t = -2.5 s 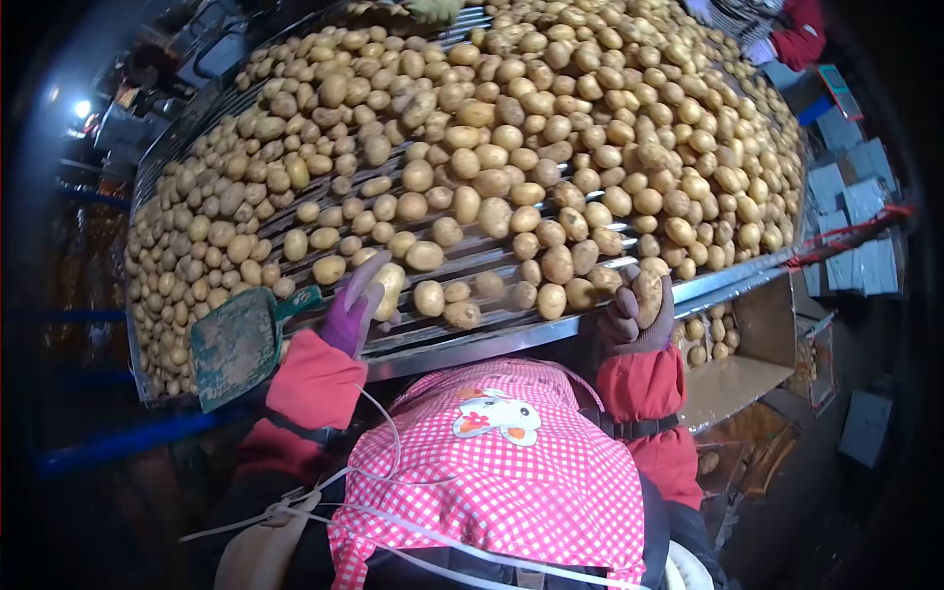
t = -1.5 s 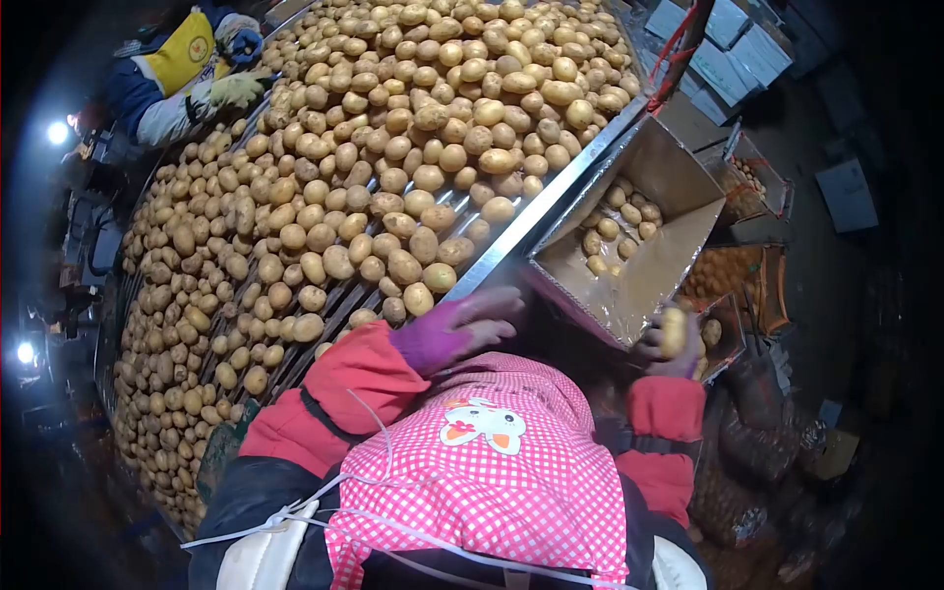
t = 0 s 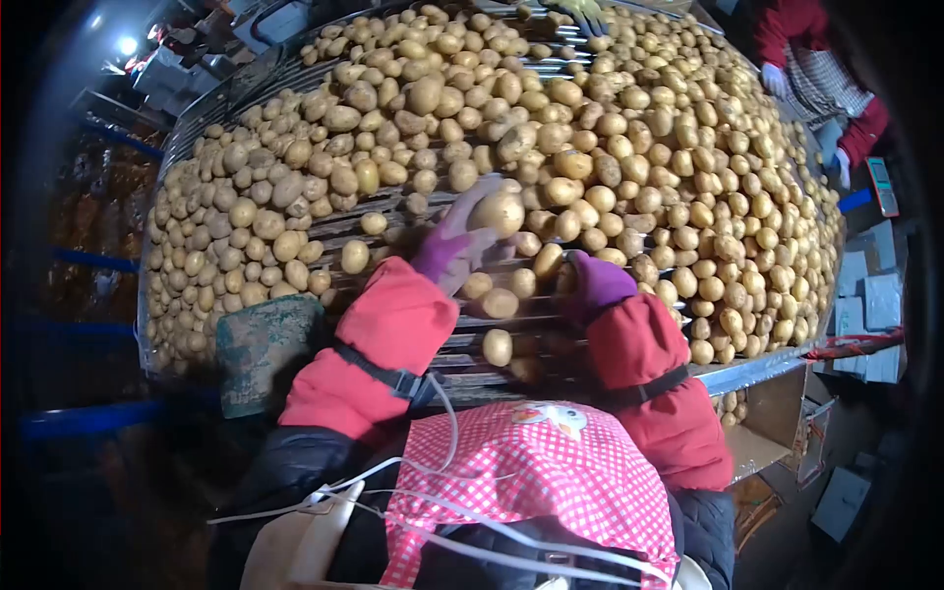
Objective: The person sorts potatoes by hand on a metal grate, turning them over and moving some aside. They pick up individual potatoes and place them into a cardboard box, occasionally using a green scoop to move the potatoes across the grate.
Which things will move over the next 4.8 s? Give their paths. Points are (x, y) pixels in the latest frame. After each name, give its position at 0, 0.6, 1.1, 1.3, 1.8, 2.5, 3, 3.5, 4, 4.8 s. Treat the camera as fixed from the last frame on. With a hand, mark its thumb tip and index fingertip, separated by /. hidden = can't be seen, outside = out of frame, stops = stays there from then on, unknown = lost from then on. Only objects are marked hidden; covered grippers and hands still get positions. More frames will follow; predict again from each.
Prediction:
large round potato: (499, 214) (739, 425) (745, 434) hidden hidden hidden hidden hidden hidden hidden
oblong yellow potato: (566, 280) (727, 463) (732, 477) hidden hidden hidden hidden hidden hidden hidden
large yellow potato: hidden hidden hidden hidden hidden (579, 164) (705, 369) hidden hidden hidden
blemished oblong potato: hidden hidden hidden hidden hidden hidden hidden hidden (518, 142) (720, 355)
left hand: (497, 244)/(497, 189) (761, 402)/(745, 427) (748, 421)/(739, 414) (687, 370)/(690, 359) (413, 264)/(391, 230) (572, 182)/(581, 147) (689, 387)/(721, 337) (624, 276)/(627, 238) (522, 165)/(512, 123) (709, 377)/(738, 327)
right hand: (560, 292)/(561, 263) (740, 473)/(730, 451) (742, 481)/(741, 467) (757, 440)/(765, 428) (549, 212)/(538, 175) (716, 323)/(694, 321) (739, 391)/(716, 350) (734, 521)/(737, 521) (734, 351)/(731, 338) (735, 368)/(727, 331)

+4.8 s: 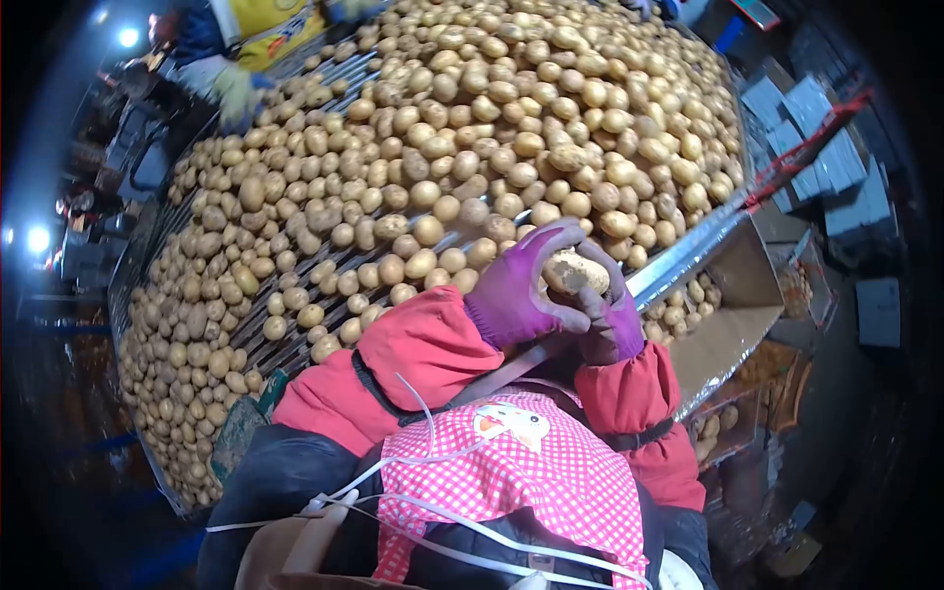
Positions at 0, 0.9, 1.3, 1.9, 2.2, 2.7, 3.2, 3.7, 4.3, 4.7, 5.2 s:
blemished oblong potato: (575, 274) (645, 358) (683, 377) (699, 334) (705, 313) (713, 281) (582, 280) (485, 280) (519, 308) (519, 307) (682, 295)
left hand: (576, 303)/(578, 235) (624, 290)/(628, 285) (623, 326)/(631, 301) (626, 337)/(641, 305) (623, 327)/(638, 300) (622, 331)/(630, 292) (600, 303)/(582, 239) (503, 307)/(488, 239) (535, 345)/(514, 275) (482, 283)/(491, 268) (344, 297)/(327, 281)
right hand: (594, 280)/(580, 244) (670, 348)/(643, 325) (714, 374)/(696, 344) (744, 330)/(747, 316) (649, 278)/(650, 267) (728, 291)/(718, 265) (600, 291)/(569, 257) (518, 272)/(473, 268) (542, 263)/(479, 274) (543, 272)/(502, 313) (683, 287)/(645, 284)

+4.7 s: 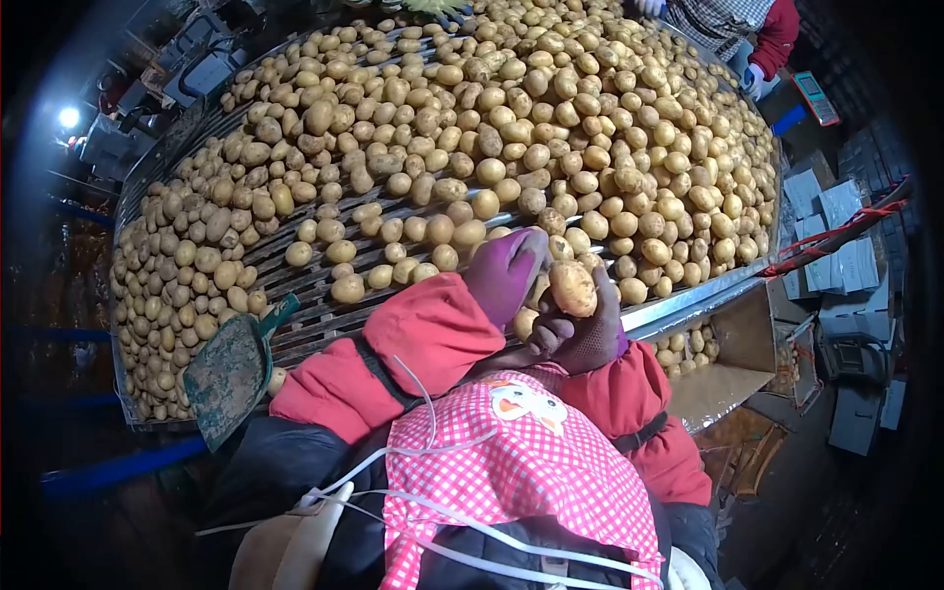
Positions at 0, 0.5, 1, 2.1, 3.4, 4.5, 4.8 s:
blemished oblong potato: (572, 289) (704, 324) hidden hidden hidden hidden hidden
left hand: (551, 256)/(555, 248) (394, 238)/(381, 218) (418, 231)/(410, 205) (435, 246)/(426, 210) (447, 218)/(485, 217) (399, 238)/(398, 211) (396, 235)/(397, 212)
right hand: (601, 264)/(557, 291) (707, 317)/(674, 306) (565, 285)/(574, 258) (527, 299)/(547, 275) (498, 279)/(509, 219) (611, 275)/(620, 259) (552, 317)/(555, 286)

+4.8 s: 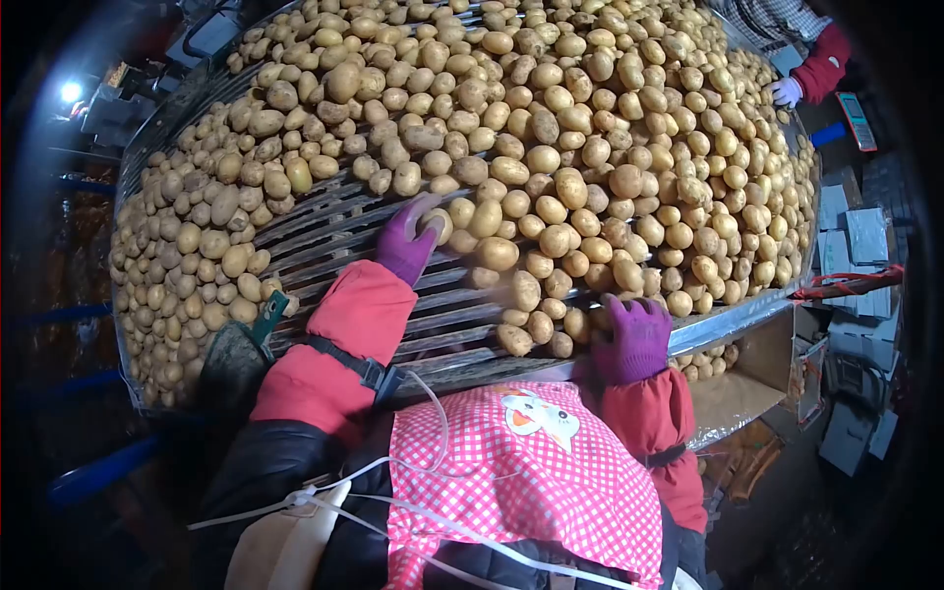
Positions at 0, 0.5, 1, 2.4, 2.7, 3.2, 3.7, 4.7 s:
small round potato: (602, 319) (715, 378) hidden hidden hidden hidden hidden hidden
left hand: (434, 225)/(435, 197) (420, 205)/(421, 185) (419, 208)/(413, 187) (591, 70)/(571, 33) (385, 147)/(368, 127) (520, 187)/(514, 147) (567, 189)/(573, 156) (559, 323)/(558, 243)
right hand: (599, 332)/(607, 299) (736, 382)/(723, 351) (799, 418)/(793, 396) (705, 291)/(713, 282) (701, 293)/(711, 282) (703, 291)/(711, 284) (701, 293)/(710, 284) (722, 366)/(740, 354)

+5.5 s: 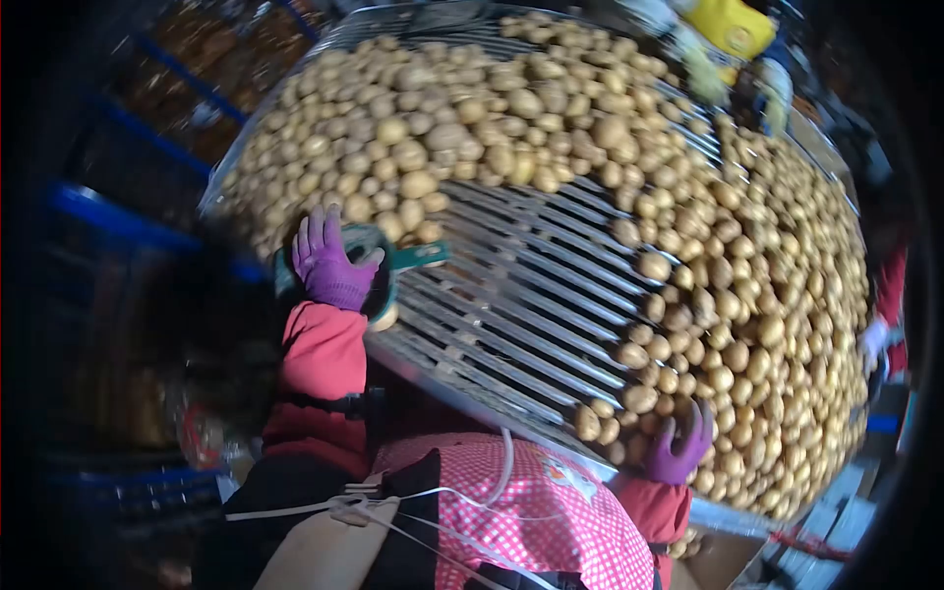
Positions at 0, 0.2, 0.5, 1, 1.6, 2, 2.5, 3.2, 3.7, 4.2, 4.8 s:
green plastic scoop: (347, 270) (348, 272) (327, 271) (530, 280) (551, 293) (472, 307) (540, 296) (515, 259) stops
small tan potato: hidden hidden hidden hidden hidden hidden hidden (699, 481) (639, 522) (674, 580) hidden
left hand: (382, 258)/(346, 208) (358, 283)/(326, 238) (421, 280)/(402, 227) (473, 377)/(486, 379) (461, 364)/(459, 295) (372, 290)/(400, 262) (440, 265)/(471, 236) (610, 398)/(621, 394) (634, 430)/(647, 425) (670, 488)/(711, 465) (521, 287)/(552, 213)
right hand: (672, 422)/(695, 403) (674, 419)/(696, 400) (672, 418)/(694, 403) (674, 427)/(692, 412) (666, 354)/(676, 347) (618, 434)/(625, 418) (606, 442)/(615, 420) (694, 485)/(706, 458) (669, 511)/(657, 489) (709, 569)/(708, 560) (726, 566)/(725, 551)

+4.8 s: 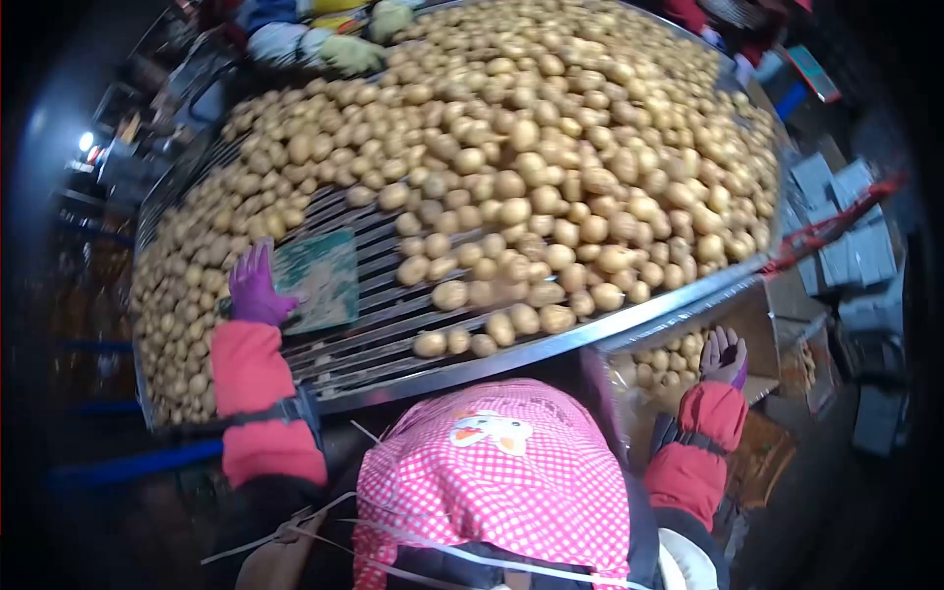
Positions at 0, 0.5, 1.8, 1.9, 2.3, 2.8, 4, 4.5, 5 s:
green plastic scoop: (313, 283) (306, 269) (360, 286) (400, 272) (489, 270) (563, 135) (341, 334) (518, 280) (577, 126)
left hand: (298, 298)/(272, 240) (257, 316)/(248, 267) (308, 302)/(307, 283) (353, 299)/(351, 281) (474, 321)/(469, 324) (553, 187)/(548, 195) (283, 382)/(283, 372) (494, 343)/(493, 322) (564, 169)/(559, 169)
right hand: (745, 339)/(733, 328) (537, 280)/(553, 255) (657, 301)/(643, 304) (668, 310)/(654, 312) (680, 319)/(664, 319) (655, 256)/(659, 253) (653, 257)/(658, 249) (643, 259)/(649, 242) (648, 227)/(665, 205)

